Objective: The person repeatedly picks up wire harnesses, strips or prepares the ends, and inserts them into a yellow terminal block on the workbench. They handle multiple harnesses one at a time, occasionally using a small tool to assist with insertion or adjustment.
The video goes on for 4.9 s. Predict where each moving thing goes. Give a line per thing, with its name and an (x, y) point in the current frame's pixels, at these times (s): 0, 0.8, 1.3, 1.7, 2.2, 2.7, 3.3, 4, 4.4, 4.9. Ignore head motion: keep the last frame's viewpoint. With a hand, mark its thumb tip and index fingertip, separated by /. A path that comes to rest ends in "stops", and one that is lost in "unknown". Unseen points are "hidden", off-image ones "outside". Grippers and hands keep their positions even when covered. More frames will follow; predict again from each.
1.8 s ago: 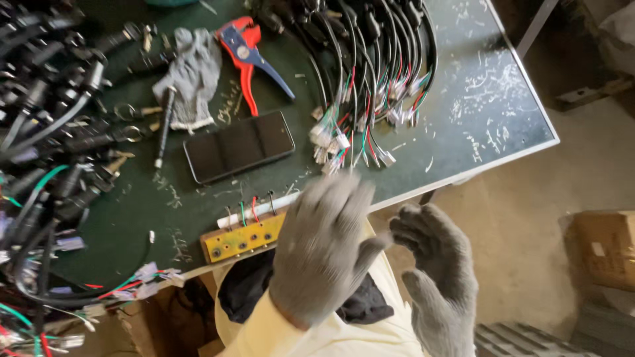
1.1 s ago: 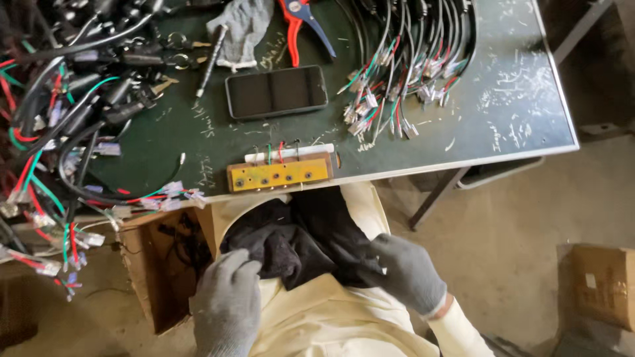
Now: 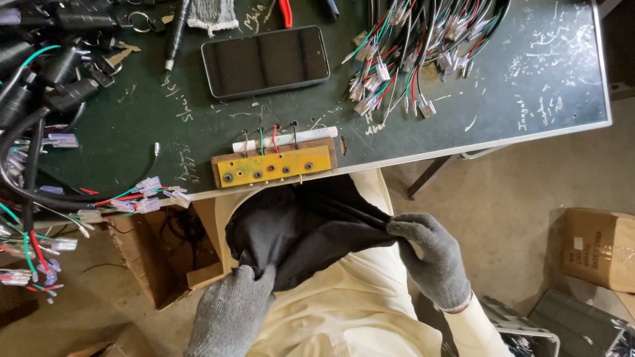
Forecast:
black cloth: (303, 228) (306, 247) (313, 247) (312, 237) (291, 218) stops
key switch wire harness: hidden hidden hidden hidden hidden hidden hidden hidden outside (194, 139)
left hand: (267, 300)/(265, 268) (215, 320)/(218, 314) (241, 334)/(242, 318) (223, 297)/(212, 281) (134, 171)/(77, 144) (134, 140)/(107, 125) (134, 137)/(106, 123) (111, 136)/(94, 138) outside (187, 182)/(164, 136)
right hand: (401, 240)/(394, 226) (433, 260)/(425, 247) (420, 298)/(412, 285) (422, 247)/(425, 224) (439, 128)/(467, 89) (424, 96)/(450, 66) (412, 103)/(435, 69) (432, 96)/(444, 76) (437, 107)/(452, 91) (416, 216)/(387, 138)

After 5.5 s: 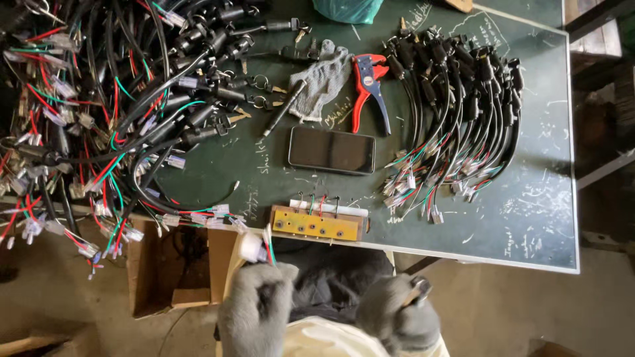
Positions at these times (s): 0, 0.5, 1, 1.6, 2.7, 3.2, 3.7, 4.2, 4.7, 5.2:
key switch wire harness: (327, 312) (345, 284) (346, 287) (334, 296) (339, 286) (341, 290) (341, 291) (340, 287) stops
left hand: (287, 276)/(278, 267) (320, 281)/(319, 268) (330, 299)/(332, 283) (311, 272)/(312, 272) (327, 288)/(329, 271) (329, 283)/(327, 278) (331, 283)/(328, 279) (328, 279)/(326, 274) (327, 280)/(325, 276) (324, 276)/(320, 273)
right hand: (398, 313)/(385, 331) (354, 291)/(346, 261) (336, 293)/(339, 281) (355, 280)/(352, 276) (339, 286)/(341, 279) (338, 286)/(340, 283) (336, 285)/(342, 280) (339, 281)/(342, 275) (338, 286)/(340, 277) (332, 286)/(333, 276)

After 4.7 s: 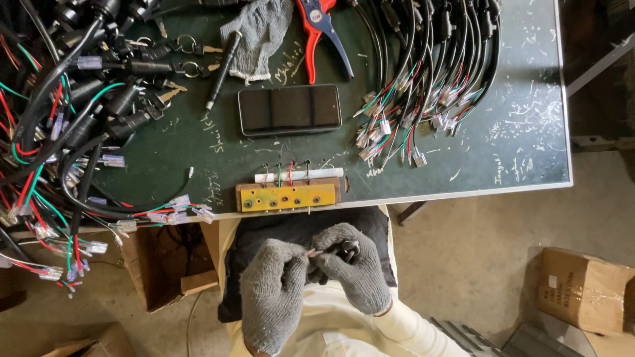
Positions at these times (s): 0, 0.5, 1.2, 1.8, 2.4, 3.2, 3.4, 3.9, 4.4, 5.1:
key switch wire harness: (319, 262) (315, 263) (311, 284) (309, 273) (312, 261) (314, 258) (313, 258) (315, 257) (319, 255) (307, 257)
left hand: (303, 257)/(299, 254) (298, 254)/(294, 251) (289, 248)/(287, 242) (284, 241)/(284, 240) (282, 228)/(277, 229) (284, 219)/(278, 217) (286, 215)/(280, 217) (300, 226)/(291, 227) (301, 214)/(294, 223) (274, 213)/(265, 217)
right hand: (319, 258)/(320, 248) (311, 260)/(312, 249) (317, 248)/(306, 242) (312, 226)/(308, 227) (311, 216)/(309, 223) (311, 215)/(309, 220) (310, 217)/(309, 223) (310, 216)/(309, 220) (312, 217)/(309, 223) (311, 223)/(310, 225)

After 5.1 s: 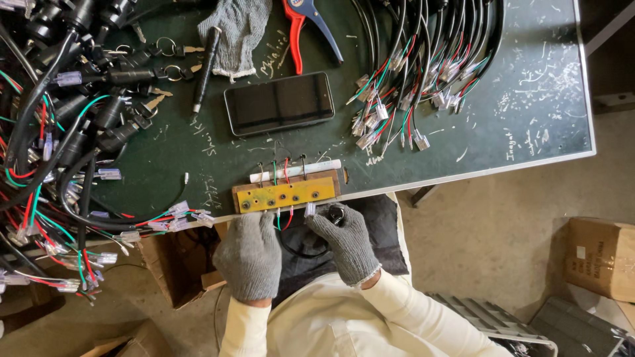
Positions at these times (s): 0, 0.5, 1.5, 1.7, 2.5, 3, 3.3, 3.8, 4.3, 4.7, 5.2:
key switch wire harness: (308, 255) (317, 247) (308, 234) (305, 236) (304, 242) (304, 236) (308, 236) (312, 236) (312, 235) stops
left hand: (270, 214)/(261, 219) (315, 263)/(301, 249) (308, 264)/(290, 278) (313, 277)/(295, 277) (282, 217)/(277, 220) (279, 237)/(273, 236) (285, 225)/(274, 224) (284, 224)/(277, 227) (283, 223)/(277, 229) (284, 219)/(277, 221) (285, 217)/(275, 217)
right hand: (310, 219)/(309, 221) (327, 239)/(305, 226) (301, 275)/(309, 267) (299, 285)/(303, 278) (297, 282)/(299, 272) (305, 276)/(309, 267) (299, 277)/(312, 268) (302, 279)/(303, 259) (303, 279)/(305, 261) (304, 274)/(303, 250) (305, 268)/(310, 253)

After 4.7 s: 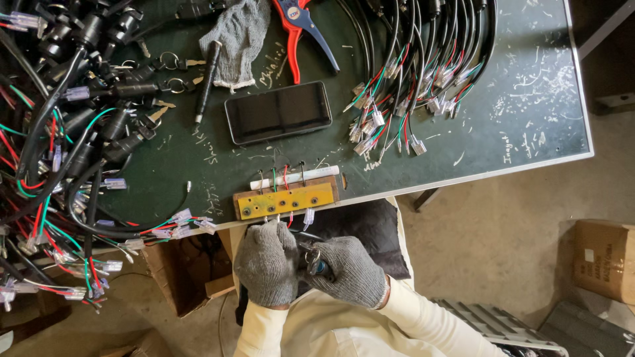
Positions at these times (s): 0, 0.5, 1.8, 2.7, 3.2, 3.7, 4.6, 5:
key switch wire harness: (312, 237) (311, 236) (317, 225) (316, 227) (315, 229) (333, 283) (388, 74) (388, 74)
key switch wire harness: hidden hidden hidden hidden hidden hidden (65, 77) (140, 153)
left hand: (284, 224)/(277, 226) (284, 222)/(274, 223) (308, 277)/(292, 284) (286, 273)/(288, 266) (313, 267)/(306, 249) (342, 297)/(328, 255) (72, 102)/(37, 94) (209, 192)/(205, 200)
right hand: (304, 279)/(303, 255) (305, 273)/(309, 258) (307, 283)/(303, 268) (302, 279)/(300, 258) (306, 269)/(314, 261) (362, 307)/(366, 300) (409, 233)/(403, 204) (362, 269)/(348, 210)

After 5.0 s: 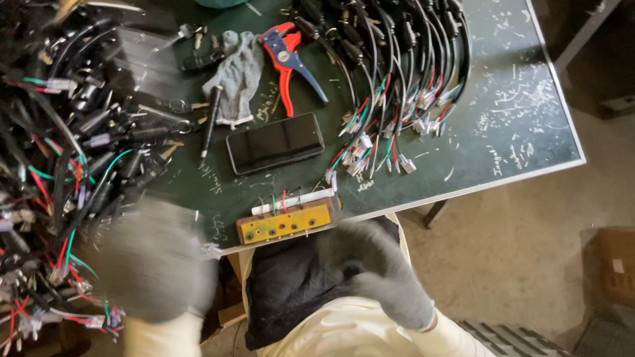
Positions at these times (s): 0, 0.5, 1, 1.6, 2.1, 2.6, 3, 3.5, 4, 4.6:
key switch wire harness: (149, 188) (307, 295) (321, 272) (320, 274) (319, 275) (316, 277) (317, 276) (313, 301) (326, 273) (323, 272)
left hand: (209, 219)/(206, 227) (272, 283)/(261, 263) (300, 280)/(295, 266) (297, 282)/(298, 278) (303, 283)/(295, 273) (295, 280)/(287, 273) (298, 283)/(287, 270) (286, 274)/(281, 268) (303, 280)/(300, 267) (302, 283)/(298, 273)
right hand: (346, 282)/(334, 229) (405, 257)/(382, 281) (311, 285)/(306, 248) (320, 274)/(319, 265) (326, 262)/(323, 257) (318, 267)/(319, 266) (326, 255)/(325, 256) (325, 262)/(325, 259) (308, 277)/(305, 266) (313, 276)/(309, 263)

